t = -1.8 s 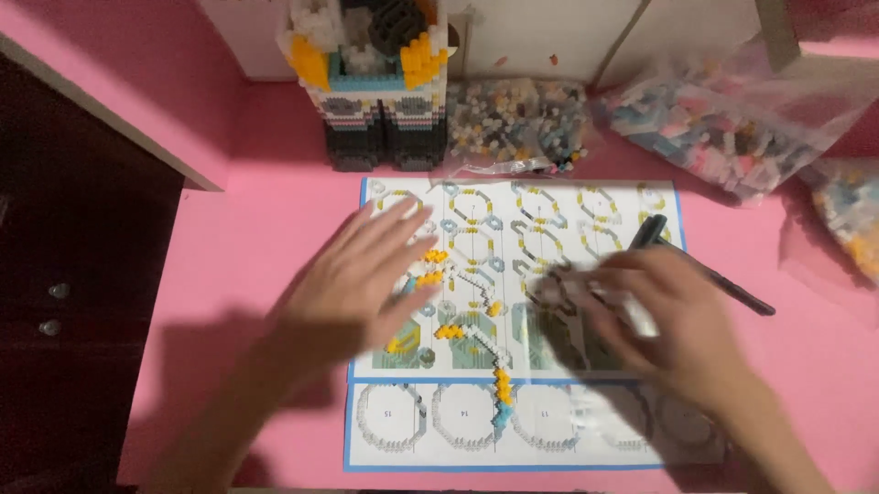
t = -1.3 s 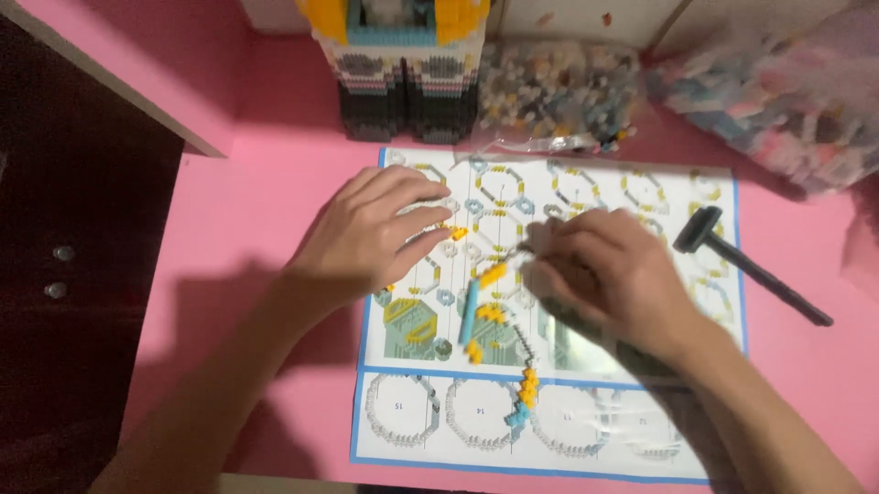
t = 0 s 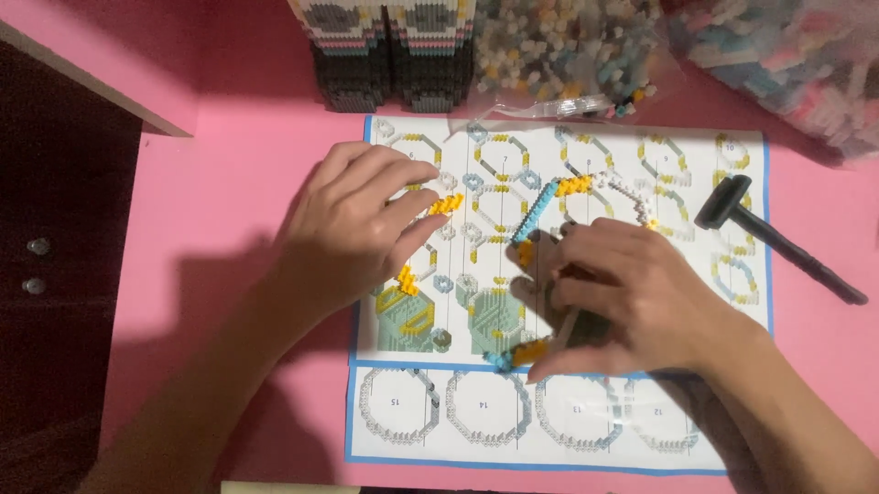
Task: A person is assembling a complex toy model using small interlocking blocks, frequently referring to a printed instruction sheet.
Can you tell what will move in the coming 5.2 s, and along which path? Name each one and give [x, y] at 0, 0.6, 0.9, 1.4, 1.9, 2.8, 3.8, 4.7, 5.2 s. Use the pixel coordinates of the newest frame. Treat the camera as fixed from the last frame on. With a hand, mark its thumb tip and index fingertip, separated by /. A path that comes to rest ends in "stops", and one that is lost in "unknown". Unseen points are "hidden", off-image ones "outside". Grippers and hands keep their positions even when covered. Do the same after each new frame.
yellow-white block arc with long blue bar: [574, 185] [581, 201] [592, 200] [628, 188] [579, 233] [570, 206] [637, 256] [656, 260] [635, 269]
white block arc with yellow ends: [419, 224] [419, 224] [419, 224] [419, 224] [419, 224] [419, 224] [419, 224] [438, 258] [400, 252]
left hand: [450, 209]/[433, 200] [438, 187]/[421, 193] [431, 187]/[421, 183] [437, 191]/[427, 187] [502, 257]/[513, 250] [470, 182]/[487, 185] [427, 218]/[399, 161] [465, 317]/[456, 237] [407, 218]/[365, 225]
right hand: [535, 389]/[567, 323] [562, 219]/[571, 183] [574, 202]/[597, 188] [625, 183]/[648, 186] [579, 244]/[557, 210] [585, 232]/[572, 222] [612, 238]/[580, 244] [608, 219]/[603, 268] [594, 225]/[588, 279]

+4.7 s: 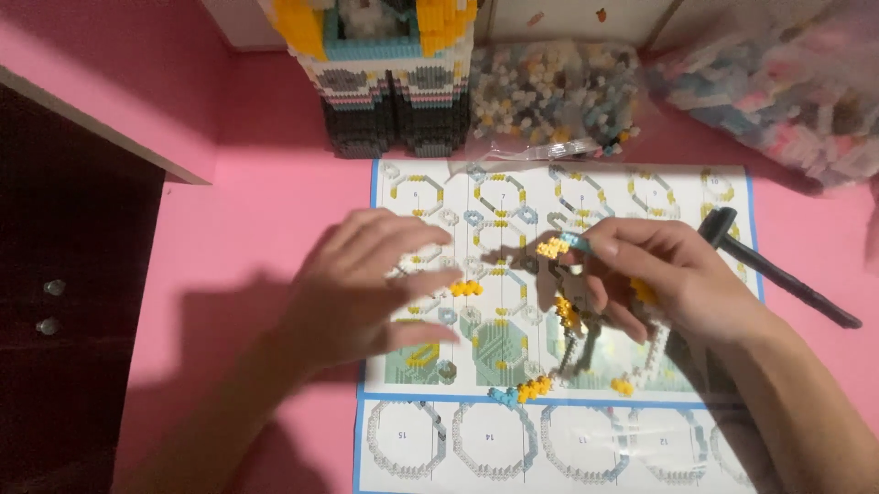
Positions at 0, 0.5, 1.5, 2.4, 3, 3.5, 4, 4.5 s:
yellow-white block arc with long blue bar: [640, 288] [621, 297] [659, 293] [667, 285] [639, 255] [611, 240] [602, 240] [617, 258]
white block arc with yellow ends: [437, 291] [401, 285] [417, 306] [465, 261] [465, 261] [465, 261] [438, 285] [425, 274]
yellow-white block arc with short blue tip: [569, 355] [569, 355] [569, 355] [568, 352] [559, 370] [534, 398] stops
left hand: [464, 346]/[453, 271] [408, 253]/[369, 261] [433, 274]/[430, 257] [502, 359]/[488, 368] [485, 357]/[480, 316] [474, 379]/[494, 329] [447, 303]/[455, 263] [438, 288]/[429, 256]
right hand: [594, 251]/[593, 296] [581, 257]/[580, 307] [610, 261]/[586, 266] [620, 249]/[610, 261] [651, 201]/[599, 215] [647, 208]/[604, 214] [591, 256]/[600, 228] [617, 255]/[648, 251]

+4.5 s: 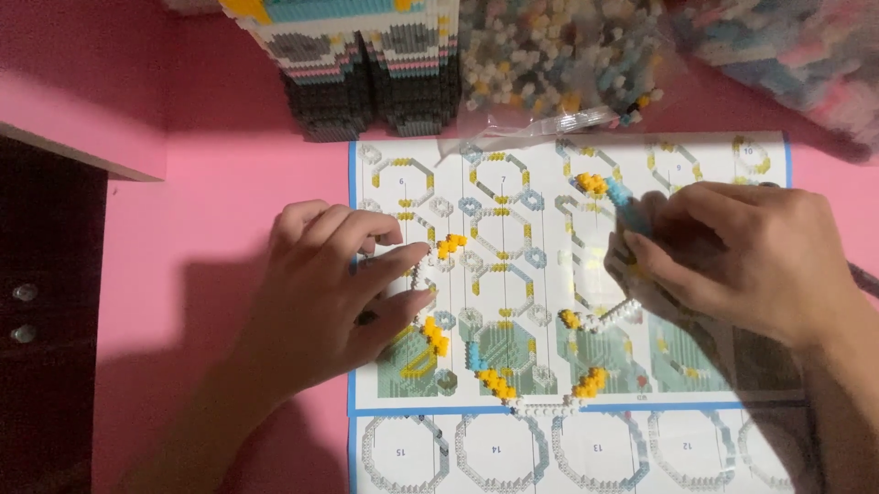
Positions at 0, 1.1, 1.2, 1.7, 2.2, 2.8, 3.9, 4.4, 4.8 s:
yellow-white block arc with long blue bar: [637, 247] [617, 274] [618, 275] [614, 264] [611, 257] [608, 247] stops
left hand: [433, 295]/[420, 258] [431, 292]/[424, 258] [433, 292]/[425, 255] [429, 289]/[424, 255] [425, 280]/[427, 255] [457, 329]/[455, 233] [460, 328]/[466, 221] [460, 329]/[461, 222] [454, 320]/[449, 215]
right hand: [636, 241]/[671, 235] [619, 266]/[638, 254] [617, 266]/[639, 254] [617, 263]/[623, 239] [611, 255]/[618, 226] [639, 209]/[638, 200] unknown

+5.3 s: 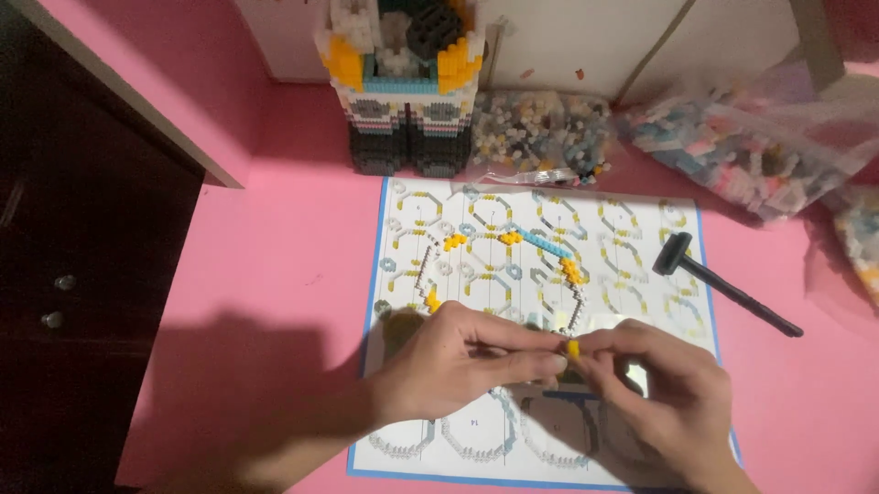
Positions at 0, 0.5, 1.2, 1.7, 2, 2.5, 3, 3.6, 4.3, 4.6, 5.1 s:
yellow-white block arc with long blue bar: [571, 272] [571, 272] [584, 267] [638, 249] [639, 254] [658, 245] [652, 233] [650, 238] [640, 243] [639, 244] [621, 251]
small yellow block: [573, 350] hidden hidden hidden [447, 249] hidden hidden hidden hidden hidden hidden
left hand: [553, 367]/[562, 339] [491, 277]/[510, 278] [464, 254]/[458, 256] [452, 248]/[451, 229] [438, 240]/[446, 236] [457, 253]/[459, 247] [458, 254]/[465, 256] [457, 258]/[466, 255] [462, 260]/[468, 255] [462, 261]/[470, 257] [468, 258]/[473, 263]
right hand: [580, 364]/[579, 355] [599, 320]/[592, 289] [586, 279]/[597, 263] [642, 245]/[625, 239] [645, 241]/[618, 226] [642, 295]/[621, 249] [630, 265]/[629, 270] [602, 298]/[606, 296] [604, 316]/[603, 280] [601, 316]/[601, 283] [590, 325]/[583, 283]

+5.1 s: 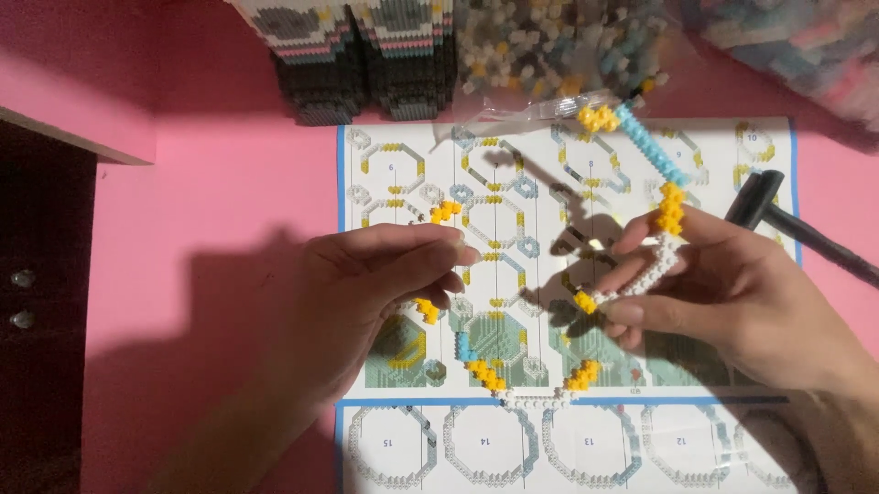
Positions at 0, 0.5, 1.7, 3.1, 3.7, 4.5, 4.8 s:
yellow-white block arc with long blue bar: [669, 209] [639, 201] [582, 220] [630, 244] [624, 254] [623, 251] [619, 240]
left hand: [450, 247]/[461, 245] [450, 249]/[460, 253] [446, 249]/[461, 249] [449, 249]/[453, 256] [449, 249]/[451, 252] [428, 226]/[448, 260] [429, 229]/[444, 266]
right hand: [623, 316]/[613, 258] [643, 299]/[628, 189] [649, 249]/[637, 213] [612, 258]/[650, 218] [592, 279]/[611, 206] [596, 270]/[613, 204] [580, 347]/[573, 288]

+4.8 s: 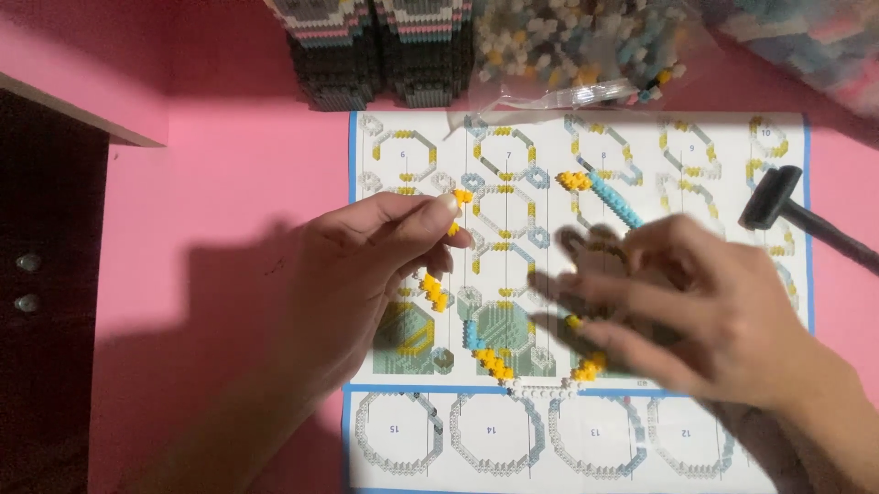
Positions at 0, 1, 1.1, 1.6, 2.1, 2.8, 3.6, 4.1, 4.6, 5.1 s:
yellow-white block arc with long blue bar: [635, 231] [636, 243] [637, 243] [643, 250] [675, 250] [674, 238] [557, 205] [599, 172] [617, 160] [619, 163]
small yellow block: [453, 229] hidden hidden [459, 229] [500, 263] [559, 314] [546, 303] [545, 299] [557, 307] [554, 305]
left hand: [445, 214]/[458, 253] [462, 231]/[469, 230] [462, 232]/[467, 226] [446, 223]/[457, 234] [530, 300]/[539, 289] [572, 331]/[571, 309] [561, 315]/[562, 294] [563, 316]/[560, 282] [554, 293]/[566, 284] [544, 295]/[546, 273]
right hand: [592, 338]/[586, 279] [622, 245]/[656, 230] [625, 243]/[651, 224] [642, 231]/[666, 228] [676, 226]/[694, 207] [676, 207]/[696, 190] [583, 291]/[599, 326] [597, 298]/[599, 321] [596, 292]/[588, 308] [599, 299]/[594, 312]

